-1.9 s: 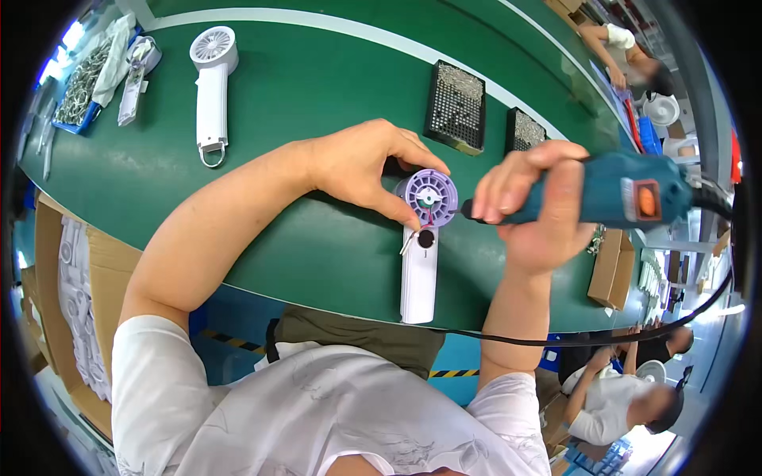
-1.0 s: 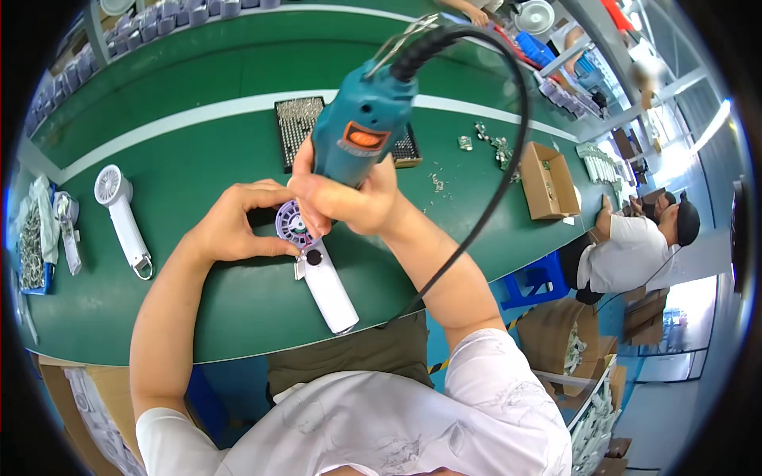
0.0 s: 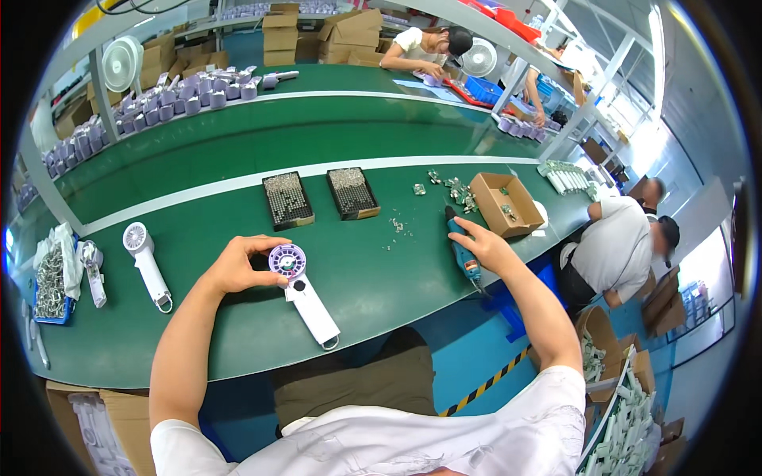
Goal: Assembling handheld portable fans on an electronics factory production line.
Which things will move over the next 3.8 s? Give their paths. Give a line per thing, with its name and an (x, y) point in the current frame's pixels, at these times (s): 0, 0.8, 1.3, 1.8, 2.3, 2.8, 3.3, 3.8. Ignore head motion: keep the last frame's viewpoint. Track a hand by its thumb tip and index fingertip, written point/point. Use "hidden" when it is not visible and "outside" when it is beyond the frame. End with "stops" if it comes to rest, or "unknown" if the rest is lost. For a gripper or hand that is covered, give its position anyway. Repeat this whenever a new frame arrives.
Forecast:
lilac handheld fan with exposed wires: (302, 292) (307, 274) (281, 199) (290, 210) (291, 209) (297, 204) (296, 206) hidden
left hand: (285, 284)/(290, 246) (285, 270)/(285, 229) (232, 213)/(226, 197) (241, 220)/(245, 217) (251, 225)/(254, 227) (254, 229)/(256, 231) (257, 228)/(258, 231) (260, 230)/(260, 231)
right hand: (470, 248)/(453, 232) (307, 285)/(310, 286) (281, 203)/(278, 201) (291, 216)/(288, 211) (293, 215)/(288, 211) stops

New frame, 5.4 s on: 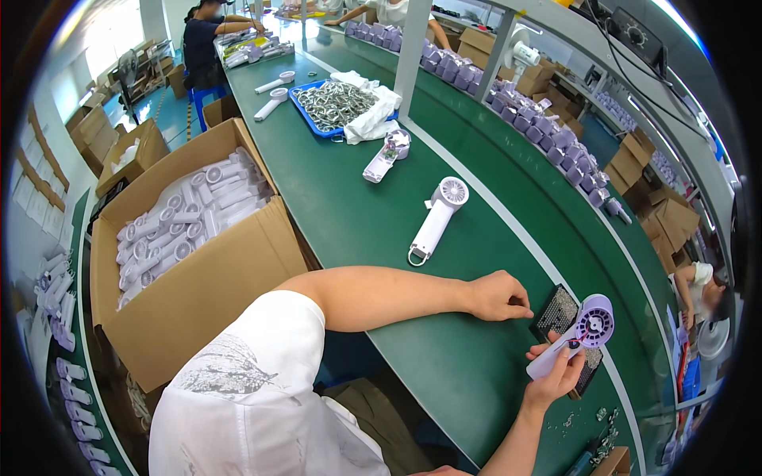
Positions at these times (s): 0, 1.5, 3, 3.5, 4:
lilac handheld fan with exposed wires: (573, 340) (555, 327) stops
left hand: (527, 317)/(522, 312) (511, 300)/(511, 297) unknown
right hand: (568, 348)/(567, 336) (551, 337)/(555, 324) stops

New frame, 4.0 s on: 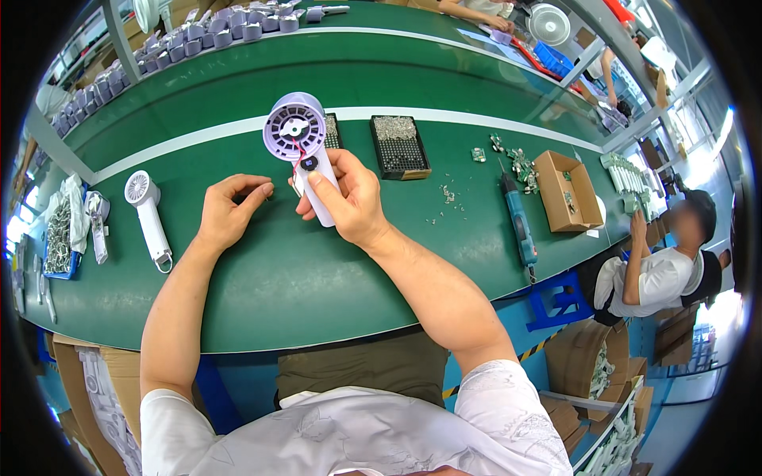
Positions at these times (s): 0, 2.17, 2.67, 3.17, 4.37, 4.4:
lilac handheld fan with exposed wires: (308, 162) (318, 160) (319, 159) hidden (293, 187) (292, 188)

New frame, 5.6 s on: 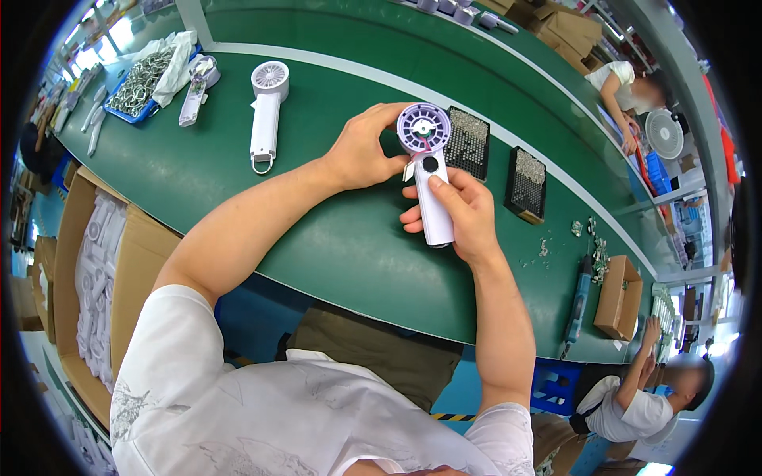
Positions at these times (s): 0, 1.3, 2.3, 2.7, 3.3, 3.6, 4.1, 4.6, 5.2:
lilac handheld fan with exposed wires: (431, 170) (421, 136) (553, 73) (540, 62) stops
left hand: (410, 157)/(421, 108) (400, 129)/(393, 85) (431, 222)/(433, 203) (429, 232)/(422, 218) (429, 234)/(410, 223) (430, 236)/(411, 226) (412, 244)/(401, 235) (409, 308)/(397, 294) (419, 283)/(407, 271)
right hand: (433, 177)/(420, 172) (437, 194)/(455, 172) (549, 89)/(562, 105) (534, 70)/(544, 82) (533, 69)/(547, 73) (534, 83)/(542, 83) (523, 287)/(532, 279) outside outside

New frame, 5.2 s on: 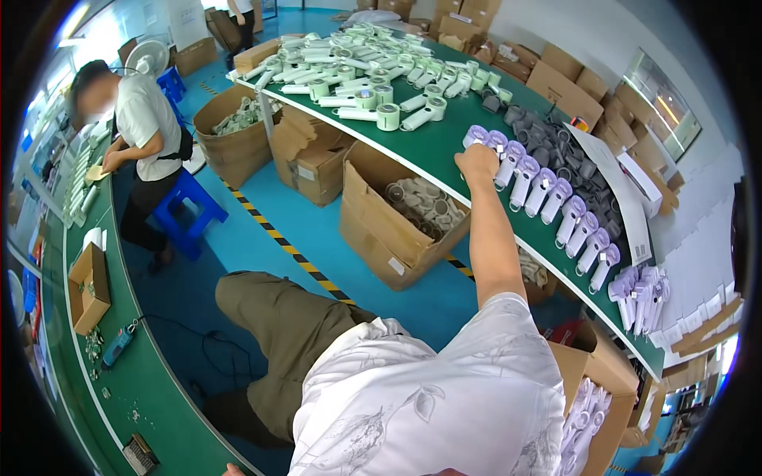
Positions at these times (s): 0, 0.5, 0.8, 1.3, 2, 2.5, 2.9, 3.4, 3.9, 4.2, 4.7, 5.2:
lilac handheld fan with exposed wires: (473, 149) (247, 198) (158, 424) outside outside outside outside outside outside outside outside outside
left hand: (234, 465)/(241, 470) (240, 466)/(242, 471) outside outside outside outside outside outside outside outside outside outside
right hand: (464, 158)/(472, 159) (278, 219)/(282, 195) (184, 401)/(162, 393) outside outside outside outside outside outside outside outside outside

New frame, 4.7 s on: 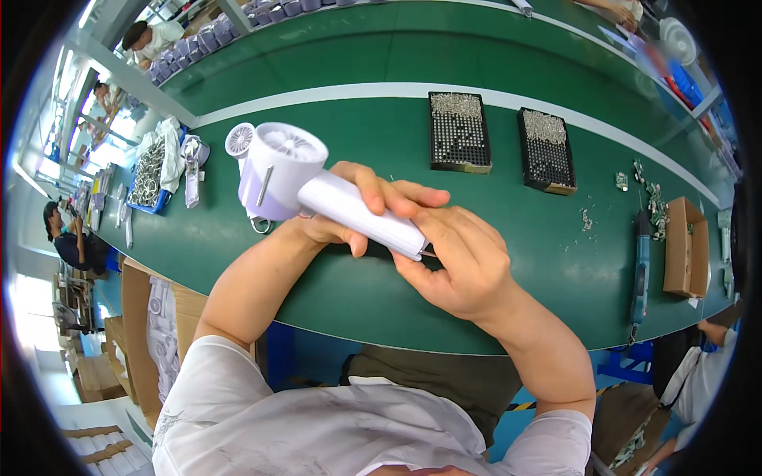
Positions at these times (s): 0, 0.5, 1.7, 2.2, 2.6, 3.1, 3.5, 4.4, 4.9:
lilac handheld fan with exposed wires: (324, 194) (373, 154) (419, 188) (412, 187) (411, 188) (410, 186) (407, 186) stops
left hand: (353, 251)/(372, 212) (402, 187)/(410, 166) (440, 231)/(442, 205) (434, 230)/(439, 207) (431, 231)/(435, 207) (428, 227)/(429, 205) (424, 227)/(427, 202) unknown
right hand: (404, 239)/(414, 207) (401, 223)/(396, 219) (420, 212)/(432, 191) (415, 211)/(429, 191) (414, 212)/(426, 191) (409, 210)/(420, 190) stops

